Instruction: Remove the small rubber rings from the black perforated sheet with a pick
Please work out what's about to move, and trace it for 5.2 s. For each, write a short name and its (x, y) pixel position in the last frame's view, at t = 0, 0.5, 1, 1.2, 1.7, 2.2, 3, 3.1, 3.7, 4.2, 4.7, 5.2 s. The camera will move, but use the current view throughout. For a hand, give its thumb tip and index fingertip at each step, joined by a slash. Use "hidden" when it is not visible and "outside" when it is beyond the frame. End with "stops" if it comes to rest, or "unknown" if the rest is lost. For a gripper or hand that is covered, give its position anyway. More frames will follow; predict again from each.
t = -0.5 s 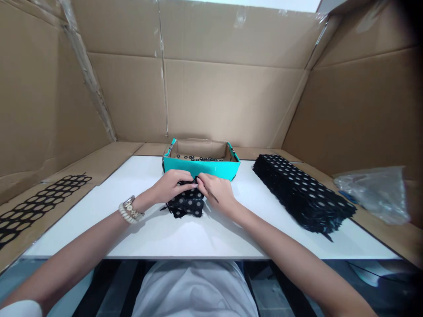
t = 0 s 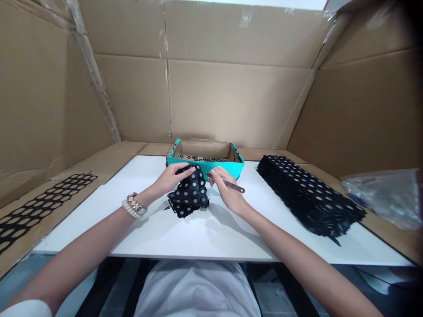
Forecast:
black perforated rubber sheet: (189, 192) (189, 194) (190, 195) (190, 194) (189, 197) (189, 199) (188, 197) (189, 197) (190, 202) (193, 192) (192, 193) (189, 190)
flat metal pick: (229, 184) (226, 185) (225, 185) (226, 185) (223, 192) (221, 192) (221, 186) (221, 185) (214, 206) stops
left hand: (195, 169)/(193, 175) (197, 171)/(200, 173) (198, 173)/(200, 173) (197, 172)/(200, 173) (193, 166)/(196, 175) (198, 173)/(187, 183) (194, 169)/(186, 178) (193, 169)/(186, 178) (197, 171)/(198, 192) (200, 181)/(203, 185) (202, 188)/(203, 185) (201, 185)/(202, 182)
right hand: (212, 170)/(214, 187) (208, 172)/(207, 186) (207, 172)/(200, 178) (210, 170)/(201, 177) (202, 179)/(204, 190) (202, 179)/(207, 190) (210, 176)/(210, 179) (213, 181)/(218, 177) (200, 192)/(193, 184) (209, 177)/(206, 172) (209, 173)/(210, 184) (229, 142)/(219, 152)

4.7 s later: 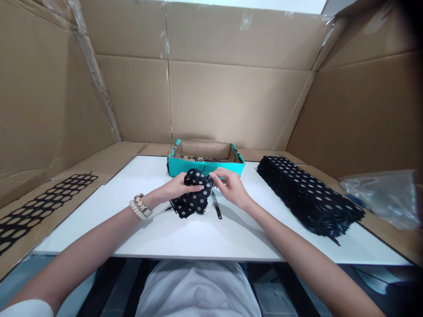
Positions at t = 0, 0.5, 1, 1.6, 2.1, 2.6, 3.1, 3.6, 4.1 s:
black perforated rubber sheet: (194, 193) (191, 190) (187, 186) (187, 188) stops
left hand: (204, 188)/(205, 185) (203, 185)/(203, 182) (195, 168)/(195, 164) (197, 173)/(197, 167) (196, 173)/(197, 167) (200, 180)/(196, 176) (199, 179)/(196, 176) (200, 175)/(192, 174) (200, 173)/(192, 171)
right hand: (211, 173)/(212, 184) (231, 143)/(221, 152) (197, 148)/(189, 146) (196, 166)/(192, 167) (195, 162)/(192, 169) (196, 173)/(191, 173) (191, 161)/(190, 167) (211, 132)/(209, 141) (184, 158)/(188, 165)

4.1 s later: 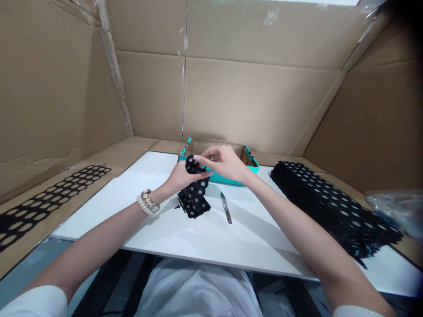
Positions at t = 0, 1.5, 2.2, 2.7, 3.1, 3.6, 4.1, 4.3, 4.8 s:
black perforated rubber sheet: (194, 188) (203, 181) (210, 182) (204, 184) stops
small black rubber ring: hidden hidden hidden hidden hidden hidden (210, 147) (229, 137) hidden
left hand: (212, 174)/(203, 171) (178, 143)/(184, 161) (194, 154)/(200, 151) (205, 163)/(206, 160) (209, 169)/(209, 163) (208, 170)/(209, 165) (208, 171)/(210, 162) (211, 176)/(213, 161) (210, 171)/(200, 158)
right hand: (197, 157)/(200, 165) (204, 148)/(208, 154) (211, 143)/(211, 152) (207, 149)/(204, 146) (206, 160)/(198, 160) (207, 158)/(199, 162) (212, 137)/(211, 149) (229, 130)/(226, 139) (208, 165)/(210, 167)

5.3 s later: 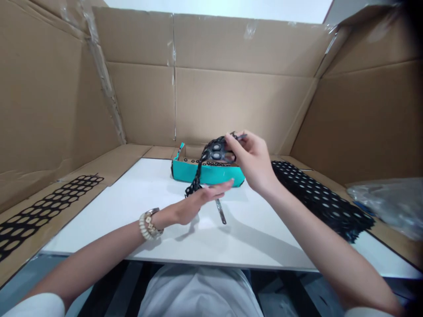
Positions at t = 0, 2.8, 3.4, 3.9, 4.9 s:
black perforated rubber sheet: (209, 157) (203, 209) (203, 201) (202, 208) (205, 206)
left hand: (208, 182)/(239, 187) (210, 205)/(217, 196) (206, 186)/(209, 186) (209, 195)/(205, 202) (211, 194)/(212, 200)
right hand: (224, 133)/(231, 144) (211, 201)/(201, 192) (214, 182)/(210, 175) (205, 192)/(200, 184) (248, 154)/(243, 154)

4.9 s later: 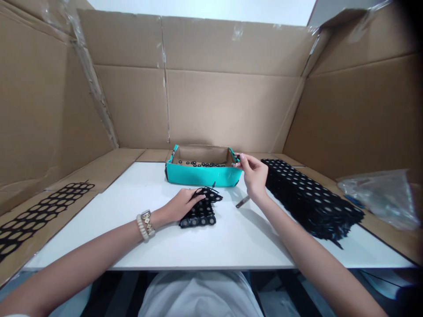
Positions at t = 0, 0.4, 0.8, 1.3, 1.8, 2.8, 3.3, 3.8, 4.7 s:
left hand: (205, 195)/(207, 201) (201, 186)/(202, 190) (204, 192)/(203, 192) (204, 190)/(202, 188) (203, 199)/(199, 209) (206, 193)/(205, 191) (206, 192)/(205, 187) (208, 199)/(211, 198) (207, 196)/(200, 188)
right hand: (240, 153)/(235, 153) (218, 169)/(216, 170) (219, 171)/(220, 174) (214, 177)/(210, 173) (201, 199)/(198, 198) (264, 144)/(259, 142) (208, 189)/(204, 180) (244, 155)/(234, 158) (208, 192)/(205, 190)

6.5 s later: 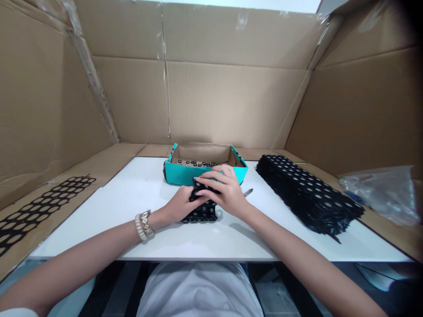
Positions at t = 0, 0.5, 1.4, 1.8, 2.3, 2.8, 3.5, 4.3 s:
black perforated rubber sheet: (201, 204) (204, 204) (204, 198) (201, 206) (204, 207) (203, 198) (203, 199) (194, 196)
left hand: (208, 196)/(205, 201) (207, 196)/(207, 203) (209, 193)/(209, 190) (208, 194)/(210, 196) (210, 198)/(215, 201) (209, 193)/(209, 188) (209, 194)/(212, 192) (208, 194)/(200, 185)
right hand: (200, 192)/(196, 182) (207, 178)/(205, 184) (229, 162)/(220, 155) (205, 190)/(200, 186) (230, 159)/(225, 165) (227, 164)/(219, 158) (243, 150)/(237, 150) (209, 189)/(207, 189)

